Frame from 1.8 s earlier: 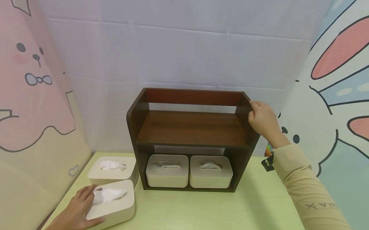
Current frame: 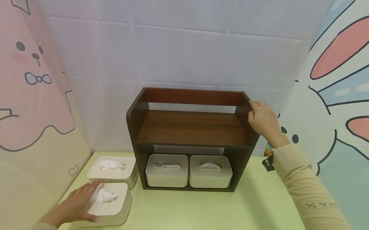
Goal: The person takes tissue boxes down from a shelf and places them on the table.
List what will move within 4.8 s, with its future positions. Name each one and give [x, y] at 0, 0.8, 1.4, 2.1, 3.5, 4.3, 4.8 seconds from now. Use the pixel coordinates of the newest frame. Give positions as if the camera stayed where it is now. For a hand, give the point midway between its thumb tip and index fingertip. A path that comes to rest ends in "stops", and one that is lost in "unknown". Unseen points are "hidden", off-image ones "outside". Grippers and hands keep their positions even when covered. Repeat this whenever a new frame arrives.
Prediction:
left hand: [100, 199] [133, 187] [157, 180] [167, 168] [169, 169] [170, 170] [171, 172]

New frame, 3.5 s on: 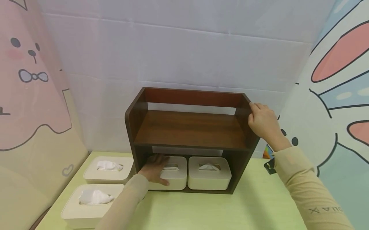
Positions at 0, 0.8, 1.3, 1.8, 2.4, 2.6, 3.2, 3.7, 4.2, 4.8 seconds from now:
cream tissue box: [165, 172] [165, 173] [165, 176] [165, 178] [164, 187] [164, 190] [161, 205] [158, 208] [155, 208] [154, 208]
left hand: [168, 171] [168, 171] [169, 174] [168, 177] [168, 186] [167, 189] [165, 204] [163, 208] [159, 208] [163, 207]

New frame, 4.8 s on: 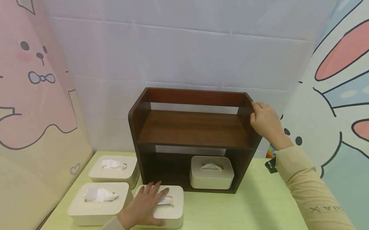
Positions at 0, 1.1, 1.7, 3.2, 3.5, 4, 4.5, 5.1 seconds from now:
left hand: [166, 205] [200, 188] [206, 175] [204, 173] [204, 173] [208, 172] [208, 173] [208, 176]

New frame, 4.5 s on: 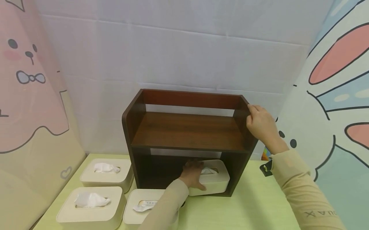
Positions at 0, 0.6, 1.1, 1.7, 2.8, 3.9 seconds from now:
cream tissue box: [208, 177] [208, 180] [209, 185] [212, 195] [215, 207] [214, 211]
left hand: [203, 176] [204, 179] [205, 184] [207, 193] [211, 207] [211, 210]

